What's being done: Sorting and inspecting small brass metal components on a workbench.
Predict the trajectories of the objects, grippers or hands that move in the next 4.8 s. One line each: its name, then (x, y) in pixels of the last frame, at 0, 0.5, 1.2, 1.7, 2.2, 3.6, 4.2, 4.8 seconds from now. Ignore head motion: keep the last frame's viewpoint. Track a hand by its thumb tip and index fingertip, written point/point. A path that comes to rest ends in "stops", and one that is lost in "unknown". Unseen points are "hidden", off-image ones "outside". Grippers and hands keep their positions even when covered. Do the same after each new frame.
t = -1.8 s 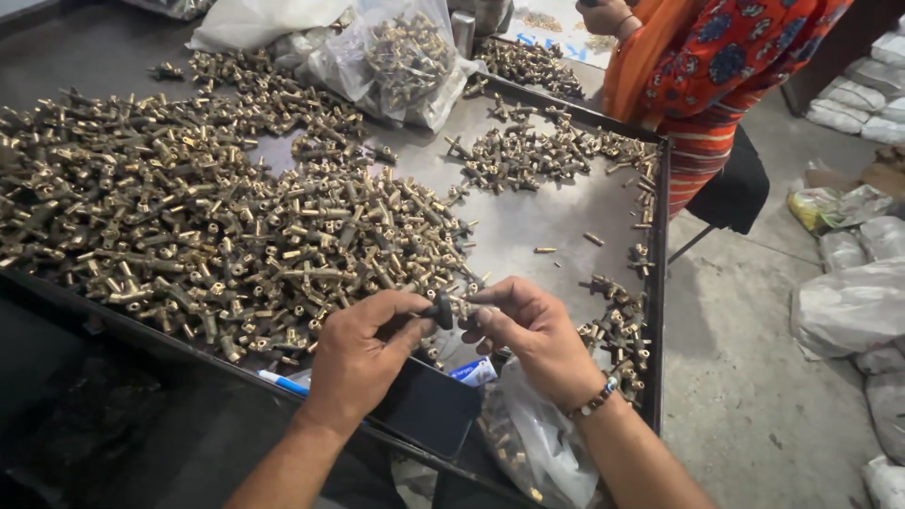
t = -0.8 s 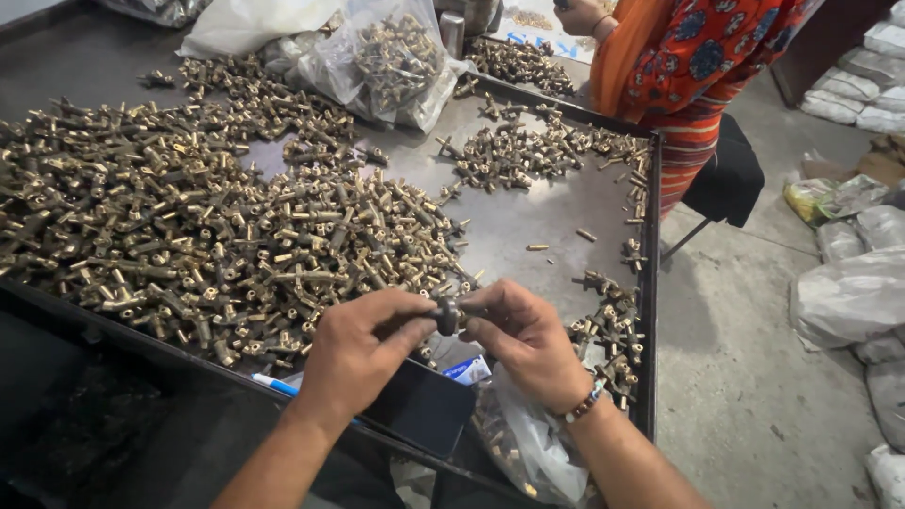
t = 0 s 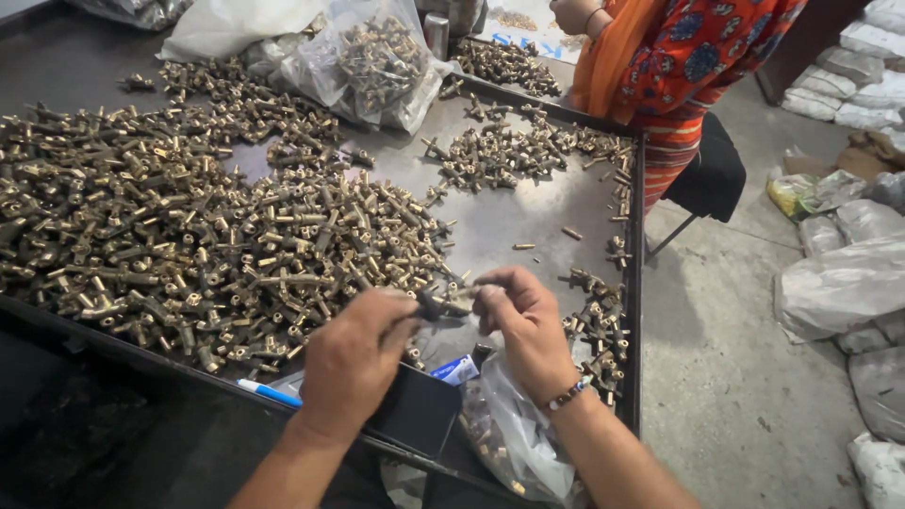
black knob-shaped hand tool: (428, 304) (424, 304) (427, 305) (430, 310) (435, 325) (428, 310) stops
small brass valve fitting: hidden hidden (517, 274) (456, 310) (453, 317) hidden hidden hidden
small brass valve fitting: hidden hidden hidden hidden hidden (525, 264) (457, 308) (455, 313)
left hand: (414, 322)/(408, 303) (411, 322)/(405, 301) (412, 324)/(407, 302) (418, 325)/(414, 305) (420, 328)/(427, 316) (415, 326)/(409, 307) (414, 322)/(410, 301) (414, 327)/(415, 307)
right hand: (480, 296)/(472, 289) (586, 277)/(592, 246) (524, 287)/(529, 273) (471, 324)/(464, 308) (471, 326)/(462, 314) (531, 271)/(544, 251) (468, 301)/(459, 316) (464, 312)/(455, 324)

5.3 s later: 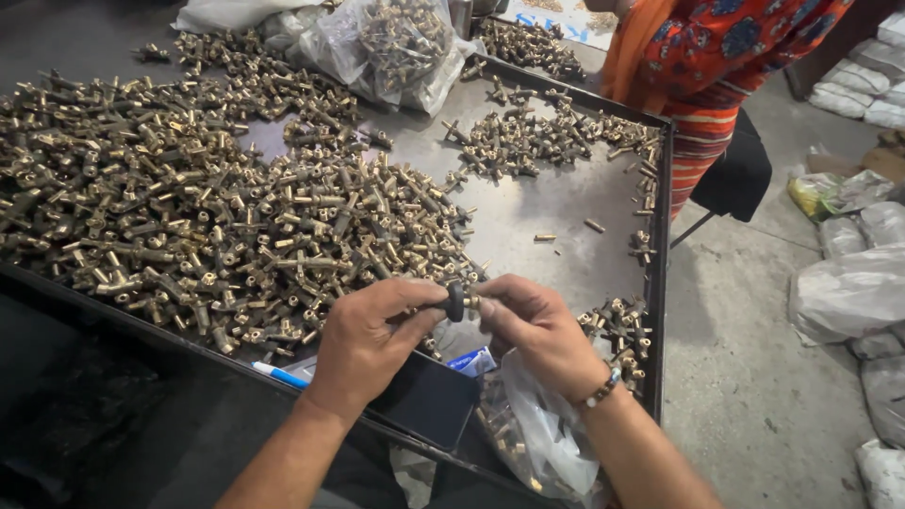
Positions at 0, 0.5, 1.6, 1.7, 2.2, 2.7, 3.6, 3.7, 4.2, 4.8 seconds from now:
small brass valve fitting: hidden hidden hidden hidden hidden (514, 281) (480, 312) stops
left hand: (439, 315)/(439, 293) (426, 311)/(434, 294) (433, 311)/(433, 290) (438, 315)/(437, 292) (440, 319)/(440, 295) (443, 314)/(438, 291) (444, 324)/(444, 300) (448, 325)/(446, 302) (451, 321)/(449, 298) (450, 327)/(447, 309)
right hand: (484, 304)/(471, 309) (472, 318)/(468, 296) (584, 307)/(579, 278) (605, 325)/(593, 302) (572, 316)/(573, 306) (527, 289)/(524, 269) (493, 298)/(489, 314) (492, 296)/(487, 314) (490, 298)/(484, 312) (488, 298)/(491, 328)

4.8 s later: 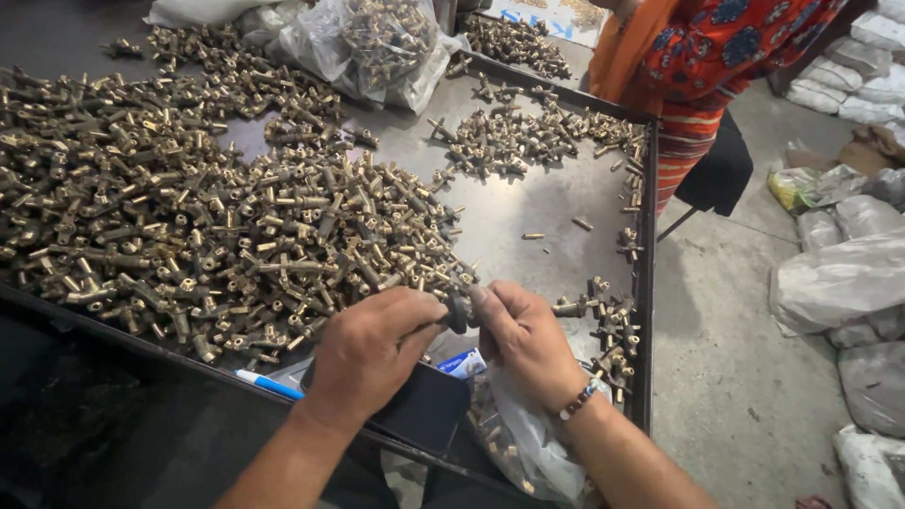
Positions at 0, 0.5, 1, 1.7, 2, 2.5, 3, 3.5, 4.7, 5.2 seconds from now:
black knob-shaped hand tool: (457, 312) (456, 307) (450, 302) (454, 304) (452, 309) (444, 298) (459, 308) (456, 306) (449, 299) (449, 302)
small brass valve fitting: (474, 307) (479, 305) (498, 297) hidden hidden hidden hidden hidden hidden hidden
small brass valve fitting: hidden hidden hidden hidden hidden hidden hidden hidden (514, 273) (478, 298)
left hand: (440, 326)/(437, 308) (436, 324)/(434, 302) (433, 318)/(427, 297) (438, 320)/(433, 300) (435, 325)/(430, 301) (426, 316)/(423, 293) (442, 324)/(442, 304) (439, 319)/(440, 298) (434, 315)/(431, 294) (433, 320)/(431, 295)
right hand: (479, 295)/(482, 326) (485, 282)/(483, 317) (497, 289)/(497, 317) (580, 316)/(574, 290) (580, 318)/(581, 296) (502, 281)/(491, 291) (487, 291)/(484, 317) (484, 299)/(479, 318) (523, 284)/(523, 263) (492, 294)/(478, 305)

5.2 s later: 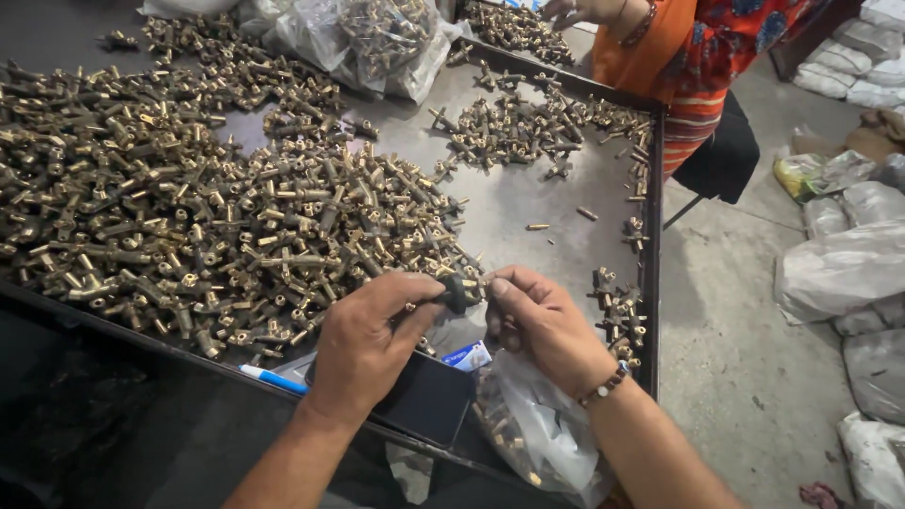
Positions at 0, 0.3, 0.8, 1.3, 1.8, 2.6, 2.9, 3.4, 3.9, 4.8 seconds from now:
black knob-shaped hand tool: (454, 293) (453, 294) (449, 304) (460, 296) (449, 293) (458, 301) (462, 293) (460, 292) (465, 298) (471, 307)
small brass valve fitting: (482, 288) (479, 292) (468, 306) (480, 296) hidden hidden hidden hidden hidden hidden
small brass valve fitting: hidden hidden hidden hidden hidden hidden (544, 276) (486, 299) (483, 300) (488, 306)
left hand: (437, 311)/(436, 286) (438, 311)/(437, 286) (431, 309)/(435, 295) (442, 315)/(439, 296) (430, 309)/(428, 288) (439, 318)/(438, 296) (445, 313)/(443, 288) (443, 308)/(442, 283) (443, 315)/(448, 291) (448, 324)/(456, 306)
right hand: (497, 285)/(482, 296) (493, 287)/(481, 300) (474, 314)/(465, 299) (488, 283)/(485, 313) (503, 272)/(504, 241) (589, 287)/(607, 271) (563, 265)/(562, 260) (508, 296)/(497, 294) stops

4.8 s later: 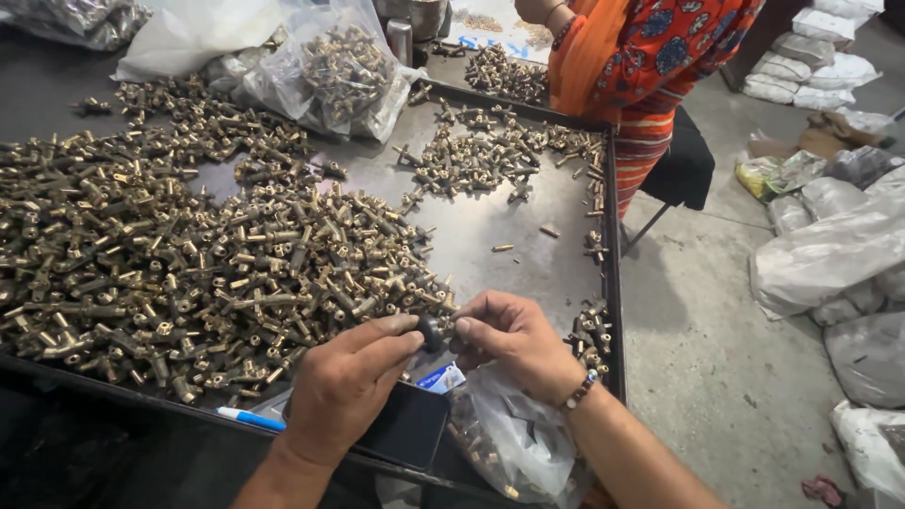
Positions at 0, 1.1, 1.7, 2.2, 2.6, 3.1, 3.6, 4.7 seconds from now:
black knob-shaped hand tool: (430, 335) (434, 361) (450, 367) (381, 334) (403, 344) (430, 354) (459, 341) (439, 334)
small brass valve fitting: (451, 332) (454, 357) (477, 367) (492, 264) hidden hidden hidden hidden
small brass valve fitting: hidden hidden hidden hidden hidden hidden (535, 284) (461, 350)
left hand: (409, 353)/(414, 335) (415, 366)/(418, 358) (424, 383)/(432, 362) (368, 351)/(357, 331) (385, 360)/(381, 340) (413, 368)/(410, 345) (442, 360)/(433, 337) (420, 352)/(424, 329)
right hand: (466, 321)/(459, 325) (469, 371)/(459, 356) (481, 358)/(469, 355) (515, 276)/(502, 264) (609, 301)/(589, 277) (558, 323)/(555, 298) (544, 274)/(539, 261) (475, 340)/(464, 340)

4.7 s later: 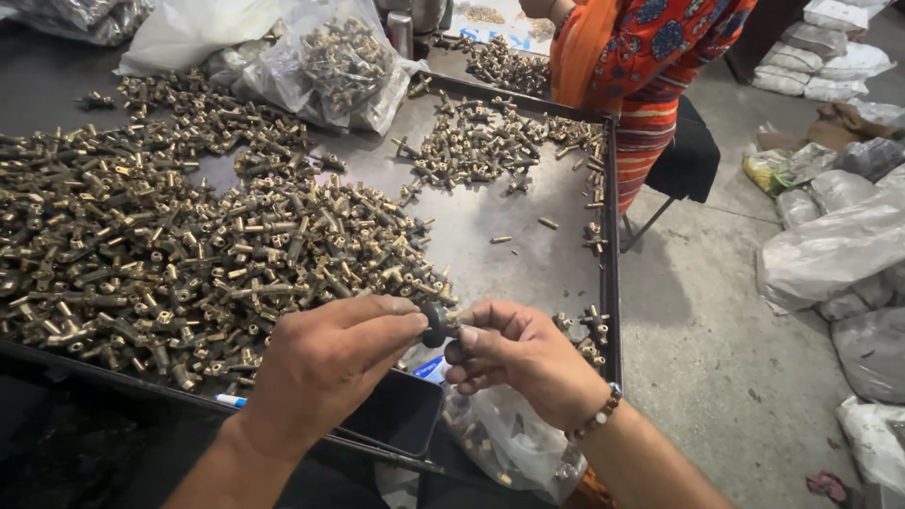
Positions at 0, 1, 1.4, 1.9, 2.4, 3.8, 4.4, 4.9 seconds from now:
black knob-shaped hand tool: (433, 324) (439, 342) (423, 355) (431, 345) (372, 329) (448, 326) (466, 333) (455, 345)
small brass valve fitting: hidden hidden hidden hidden hidden (515, 309) (489, 336) (477, 345)
left hand: (414, 342)/(417, 319) (420, 359)/(422, 335) (403, 360)/(411, 351) (413, 363)/(410, 344) (354, 346)/(350, 325) (433, 345)/(429, 322) (447, 350)/(444, 328) (438, 359)/(442, 343)
right hand: (471, 332)/(460, 332) (470, 338)/(458, 336) (452, 366)/(449, 346) (472, 334)/(459, 333) (506, 254)/(502, 215) (533, 325)/(522, 300) (507, 324)/(490, 342) (488, 341)/(480, 356)

